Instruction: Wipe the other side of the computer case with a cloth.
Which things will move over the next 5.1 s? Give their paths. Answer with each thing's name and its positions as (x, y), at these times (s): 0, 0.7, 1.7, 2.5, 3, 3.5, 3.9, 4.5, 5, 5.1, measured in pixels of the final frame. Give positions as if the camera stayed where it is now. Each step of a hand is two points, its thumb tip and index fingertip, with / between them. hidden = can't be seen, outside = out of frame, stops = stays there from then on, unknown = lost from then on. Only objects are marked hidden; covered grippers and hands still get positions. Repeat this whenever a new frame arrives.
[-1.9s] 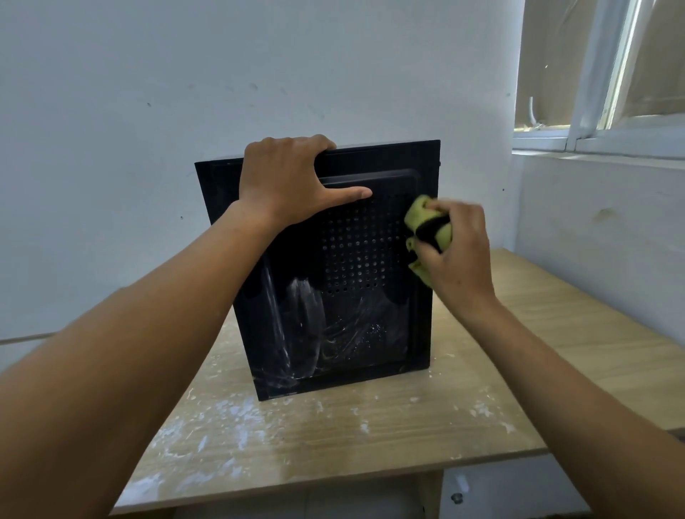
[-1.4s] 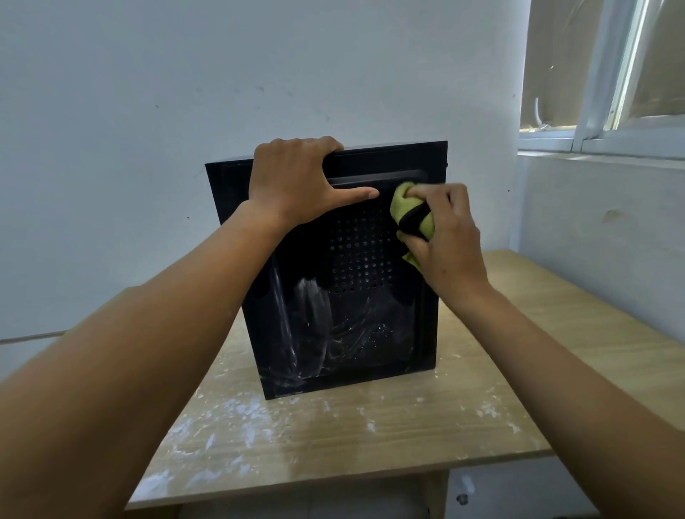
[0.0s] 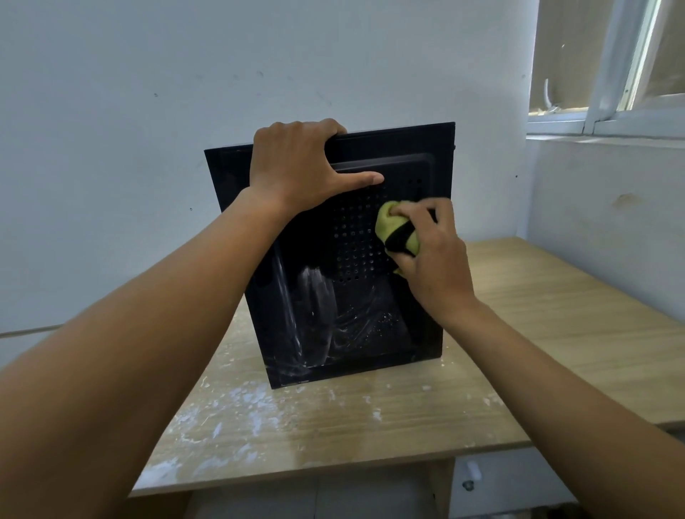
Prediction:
yellow-green and black cloth: (397, 230) (402, 333) (370, 229) (382, 306) (386, 360) (365, 265) (360, 254) (367, 368) (349, 329) (345, 307)
left hand: (382, 177)/(344, 133) (381, 175)/(343, 131) (381, 176)/(342, 129) (380, 176)/(343, 130) (377, 179)/(343, 130) (340, 186)/(307, 133) stops
right hand: (390, 250)/(395, 211) (405, 377)/(398, 329) (365, 251)/(367, 210) (377, 337)/(378, 291) (385, 402)/(379, 347) (364, 293)/(359, 250) (356, 280)/(356, 240) (382, 393)/(359, 360) (356, 358)/(340, 323) (347, 335)/(336, 298)

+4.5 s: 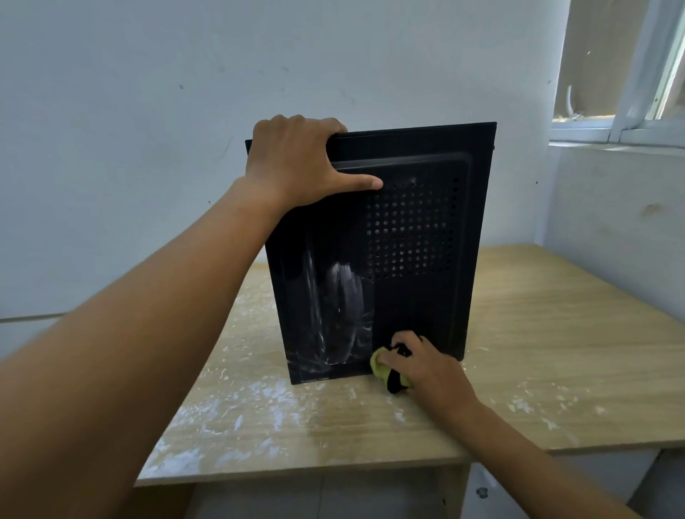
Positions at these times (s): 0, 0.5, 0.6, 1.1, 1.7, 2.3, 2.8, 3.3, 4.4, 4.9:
yellow-green and black cloth: (389, 368) (374, 328) (372, 306) (363, 229) (364, 358) (359, 328) (333, 239) (339, 337) (297, 237) (311, 326)
left hand: (380, 180)/(344, 129) (380, 181)/(345, 128) (381, 182)/(346, 129) (379, 179)/(345, 130) (379, 179)/(345, 130) (371, 183)/(343, 131) (349, 181)/(320, 138) (347, 178)/(321, 135) stops
right hand: (403, 394)/(381, 360) (379, 357)/(365, 321) (372, 334)/(364, 297) (358, 251)/(358, 212) (381, 383)/(357, 351) (367, 359)/(351, 322) (334, 266)/(328, 222) (350, 353)/(330, 323) (296, 262)/(301, 216) (313, 360)/(311, 313)

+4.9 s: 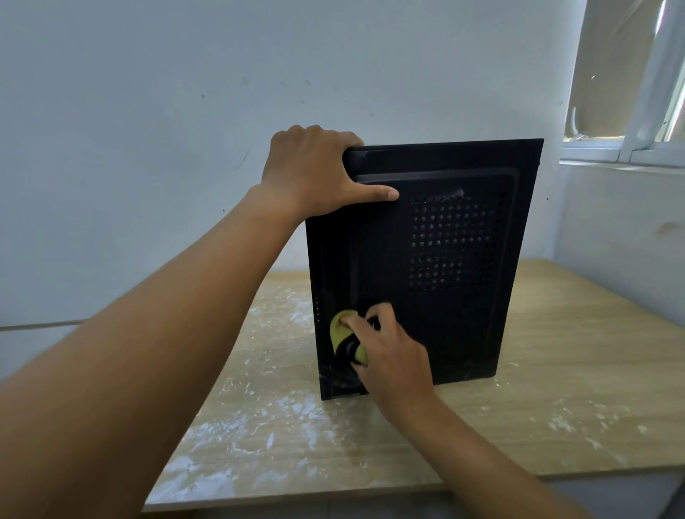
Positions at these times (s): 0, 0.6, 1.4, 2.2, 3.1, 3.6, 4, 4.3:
yellow-green and black cloth: (347, 339) (344, 302) (321, 346) (336, 254) (349, 391) (328, 280) (327, 381) (331, 412)
right hand: (348, 375)/(348, 326) (338, 334)/(352, 286) (322, 386)/(324, 330) (335, 284)/(340, 242) (365, 424)/(351, 383) (330, 309)/(328, 264) (347, 392)/(328, 370) (360, 419)/(341, 413)

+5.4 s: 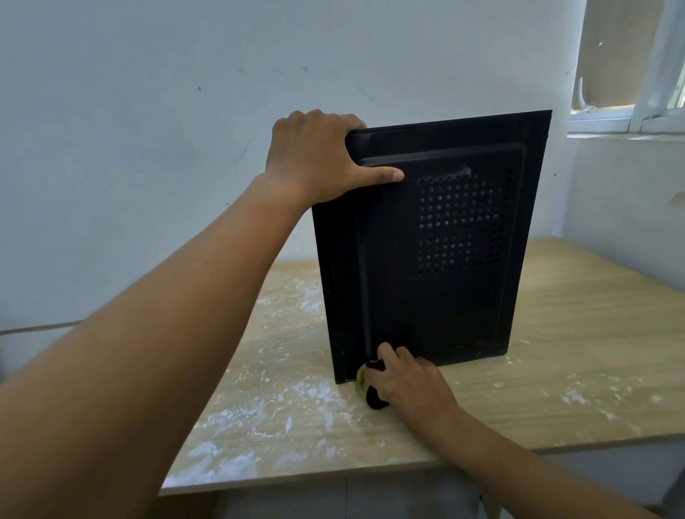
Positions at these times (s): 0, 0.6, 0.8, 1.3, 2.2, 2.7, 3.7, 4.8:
yellow-green and black cloth: (371, 385) (391, 383) (381, 383) (327, 310) (459, 356) (503, 355) (523, 350) (479, 370)
right hand: (401, 407)/(378, 386) (413, 397)/(397, 380) (403, 395)/(382, 373) (341, 327)/(328, 293) (484, 398)/(464, 348) (494, 355)/(512, 344) (518, 350)/(540, 343) (475, 352)/(494, 355)

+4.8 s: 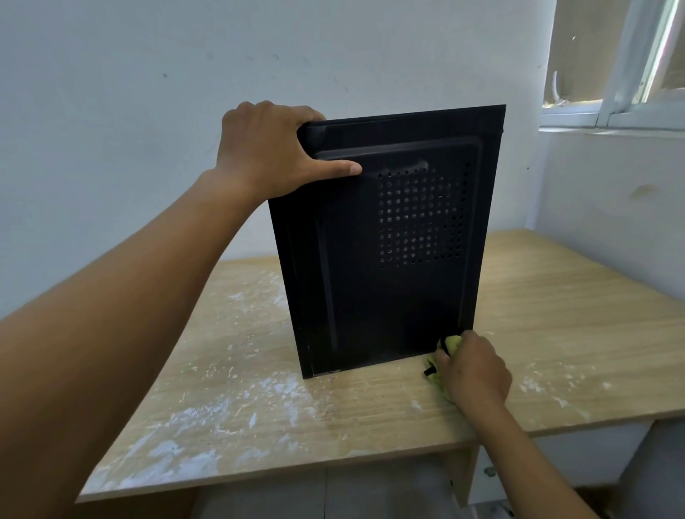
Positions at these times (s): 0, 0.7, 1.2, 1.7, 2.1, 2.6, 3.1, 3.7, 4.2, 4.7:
yellow-green and black cloth: (443, 362) (462, 353) (371, 372) (314, 390) (442, 361) (481, 288) (475, 241) (394, 185) (463, 163) (352, 186)
left hand: (362, 164)/(326, 121) (362, 169)/(325, 121) (361, 167)/(326, 122) (362, 167)/(325, 122) (360, 165)/(323, 121) (361, 166)/(324, 120) (355, 168)/(321, 121) (349, 172)/(314, 123) (342, 170)/(312, 122) (345, 217)/(271, 146)
right hand: (439, 344)/(457, 347) (457, 341)/(476, 339) (364, 356)/(381, 353) (311, 366)/(329, 360) (436, 342)/(452, 339) (479, 276)/(493, 269) (467, 238)/(488, 210) (375, 210)/(399, 164) (445, 167)/(469, 128) (339, 219)/(348, 169)

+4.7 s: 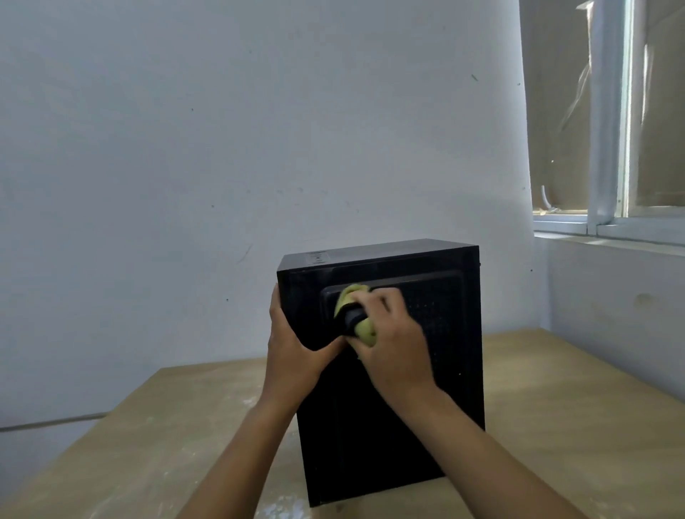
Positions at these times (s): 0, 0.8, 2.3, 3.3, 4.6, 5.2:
yellow-green and black cloth: (354, 314) (324, 290) (448, 270) (381, 301) (365, 350) (429, 364)
left hand: (349, 338)/(289, 280) (353, 341)/(303, 285) (356, 343)/(296, 281) (312, 269)/(311, 262) (312, 269)/(310, 266) (308, 264)/(308, 259)
right hand: (343, 342)/(350, 300) (324, 314)/(319, 279) (435, 284)/(446, 252) (371, 326)/(381, 286) (352, 378)/(360, 333) (417, 370)/(422, 336)

